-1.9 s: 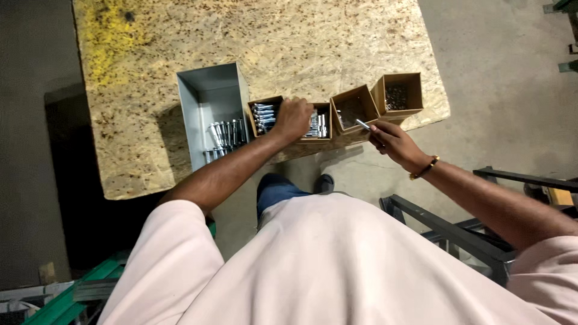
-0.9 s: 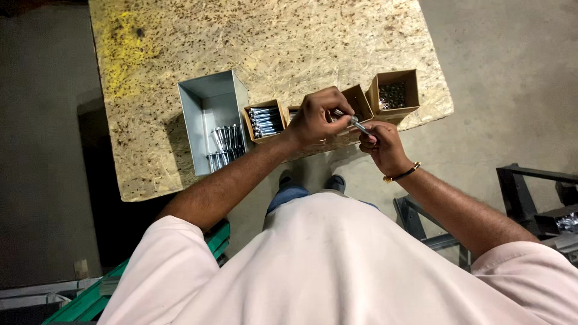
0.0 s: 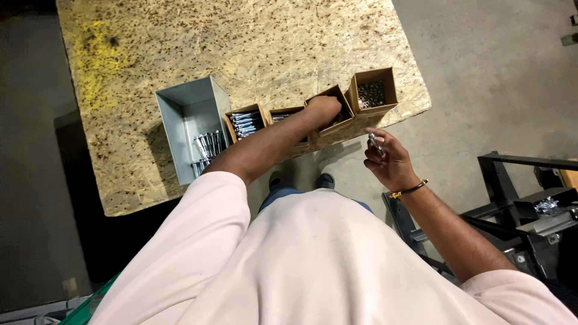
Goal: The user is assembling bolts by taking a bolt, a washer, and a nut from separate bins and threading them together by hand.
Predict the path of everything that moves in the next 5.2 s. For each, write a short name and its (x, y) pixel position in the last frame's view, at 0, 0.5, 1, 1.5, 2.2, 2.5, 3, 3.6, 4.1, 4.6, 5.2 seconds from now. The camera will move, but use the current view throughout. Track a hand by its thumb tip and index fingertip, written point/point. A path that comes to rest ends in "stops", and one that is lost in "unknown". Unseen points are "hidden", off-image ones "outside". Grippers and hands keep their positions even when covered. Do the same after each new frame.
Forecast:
steel bolt: (375, 143) (372, 138) (367, 139) (372, 138) (407, 142) (402, 148) (399, 151) (385, 146) (384, 154) (353, 152) (189, 287)
flat steel washer: hidden hidden hidden (371, 133) (406, 139) (402, 147) (399, 150) (385, 144) (383, 153) (353, 150) (204, 273)
small hex nut: hidden hidden hidden hidden hidden hidden hidden hidden hidden (204, 194) (169, 303)
left hand: (330, 116)/(330, 116) (331, 116)/(329, 117) (350, 123)/(355, 111) (371, 140)/(378, 122) (366, 101)/(368, 100) (372, 97)/(370, 98) (375, 92)/(374, 95) (369, 94)/(368, 99) (319, 141)/(321, 140) (203, 195)/(199, 192) (178, 310)/(163, 304)
right hand: (381, 140)/(369, 134) (371, 129)/(360, 131) (367, 132)/(366, 140) (373, 127)/(367, 138) (416, 133)/(392, 141) (409, 140)/(388, 147) (404, 144)/(384, 151) (395, 141)/(374, 148) (392, 148)/(392, 164) (360, 145)/(350, 157) (210, 271)/(204, 278)

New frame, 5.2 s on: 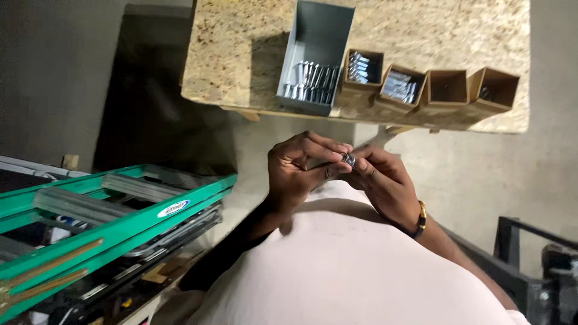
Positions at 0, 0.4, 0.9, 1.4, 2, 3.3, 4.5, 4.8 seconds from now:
steel bolt: (350, 160) (315, 191) (318, 197) (326, 188) (335, 186) (379, 175) (311, 61) (301, 43)
flat steel washer: (350, 160) (318, 188) (320, 192) (328, 184) (336, 186) (376, 171) hidden hidden
small hex nut: (346, 158) (308, 192) (309, 197) (319, 188) (330, 183) (380, 174) hidden hidden
left hand: (351, 167)/(340, 156) (312, 202)/(303, 194) (310, 205)/(302, 199) (321, 201)/(312, 189) (317, 194)/(309, 150) (378, 181)/(372, 172) (299, 54)/(307, 49) (294, 28)/(296, 30)
right hand: (360, 160)/(344, 166) (329, 188)/(315, 193) (329, 187)/(313, 198) (339, 183)/(327, 192) (347, 184)/(340, 201) (386, 171)/(371, 180) (321, 58)/(312, 69) (307, 51)/(307, 48)

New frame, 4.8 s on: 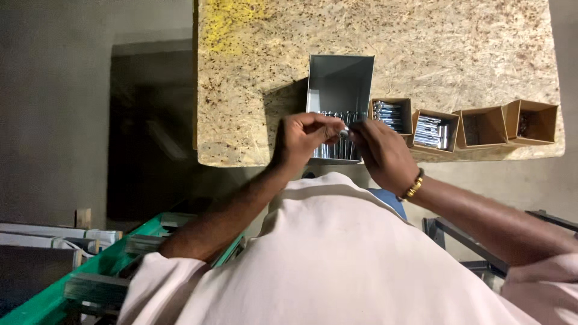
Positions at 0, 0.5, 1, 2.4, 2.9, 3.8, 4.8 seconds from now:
steel bolt: (346, 132) (340, 104) hidden hidden hidden hidden hidden
steel bolt: hidden hidden hidden (419, 114) (534, 188) (521, 154) outside
left hand: (340, 122)/(339, 120) (350, 108)/(344, 98) (319, 114)/(316, 118) (355, 118)/(351, 119) (440, 145)/(445, 143) (540, 158)/(545, 149) (446, 135)/(443, 137)
right hand: (353, 137)/(350, 132) (355, 130)/(354, 119) (391, 127)/(385, 118) (432, 114)/(429, 105) (544, 180)/(529, 178) (539, 145)/(533, 154) outside

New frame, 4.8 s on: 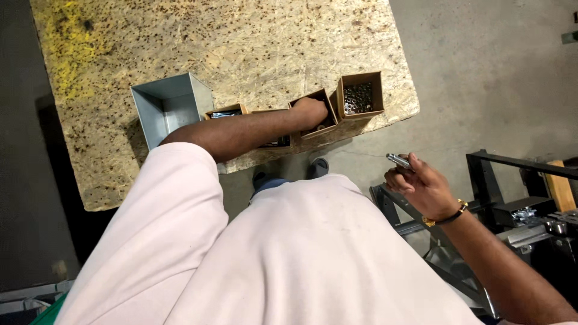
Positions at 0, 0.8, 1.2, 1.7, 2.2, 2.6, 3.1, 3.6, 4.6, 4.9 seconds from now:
steel bolt: (398, 161) (396, 143) (380, 147) (427, 170) (452, 196) (447, 191) (368, 165) (240, 168) (95, 278) (100, 265)
flat steel washer: hidden hidden (376, 145) (430, 167) (454, 194) (448, 190) (363, 166) (255, 164) (154, 220) (120, 238)
small hex nut: hidden hidden hidden hidden hidden hidden (343, 170) (198, 185) (86, 259) (53, 280)
left hand: (318, 117)/(316, 120) (352, 127)/(349, 124) (366, 159)/(373, 156) (371, 103)/(374, 95) (362, 102)/(363, 105) (356, 106)/(357, 107) (338, 178)/(342, 170) (206, 193)/(198, 183) (52, 304)/(30, 271) (71, 299)/(56, 269)
right hand: (414, 154)/(412, 178) (406, 137)/(399, 161) (396, 136)/(377, 173) (433, 158)/(417, 186) (459, 184)/(437, 208) (455, 178)/(435, 204) (388, 149)/(376, 173) (269, 146)/(283, 167) (126, 247)/(146, 278) (135, 244)/(152, 269)

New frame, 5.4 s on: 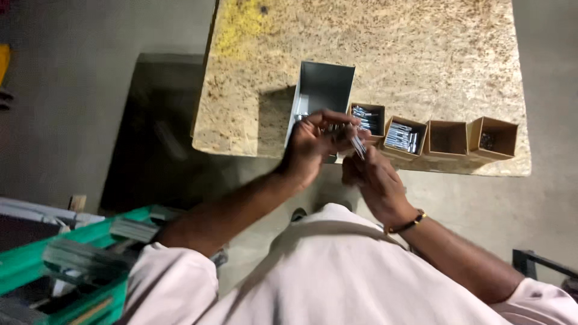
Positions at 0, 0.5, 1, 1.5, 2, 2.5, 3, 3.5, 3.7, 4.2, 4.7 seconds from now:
steel bolt: (358, 145) (335, 83) (314, 83) (301, 107) (303, 108) (305, 109) (307, 109) hidden hidden hidden hidden
flat steel washer: (330, 115) (327, 68) (307, 67) hidden hidden hidden hidden hidden hidden hidden hidden
left hand: (353, 132)/(353, 123) (329, 67)/(334, 54) (305, 66)/(309, 62) (299, 102)/(296, 95) (313, 117)/(310, 118) (315, 118)/(313, 118) (310, 101)/(311, 102) (320, 103)/(325, 98) (343, 105)/(344, 104) (342, 110)/(344, 118) (423, 143)/(420, 143)
right hand: (376, 143)/(366, 173) (348, 83)/(356, 115) (325, 93)/(316, 103) (306, 124)/(301, 119) (318, 140)/(311, 130) (323, 141)/(318, 129) (361, 165)/(357, 155) (452, 186)/(448, 177) (464, 194)/(459, 185) (501, 211)/(486, 196) (468, 146)/(442, 144)

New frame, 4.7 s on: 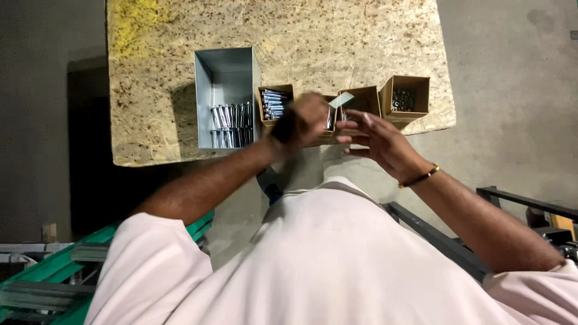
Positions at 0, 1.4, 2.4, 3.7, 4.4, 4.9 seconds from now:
steel bolt: (340, 100) (410, 149) (426, 140) (439, 132) (480, 139) (492, 154)
steel spacer sleeve: hidden (396, 136) (425, 139) hidden hidden hidden
flat steel washer: hidden hidden hidden (457, 102) (481, 137) (493, 153)
left hand: (329, 119)/(327, 119) (398, 142)/(393, 124) (356, 126)/(353, 127) (449, 112)/(454, 110) (398, 110)/(394, 111) (385, 113)/(382, 115)
right hand: (363, 118)/(345, 117) (412, 140)/(407, 145) (432, 136)/(414, 140) (449, 123)/(424, 117) (488, 139)/(474, 130) (496, 155)/(486, 146)

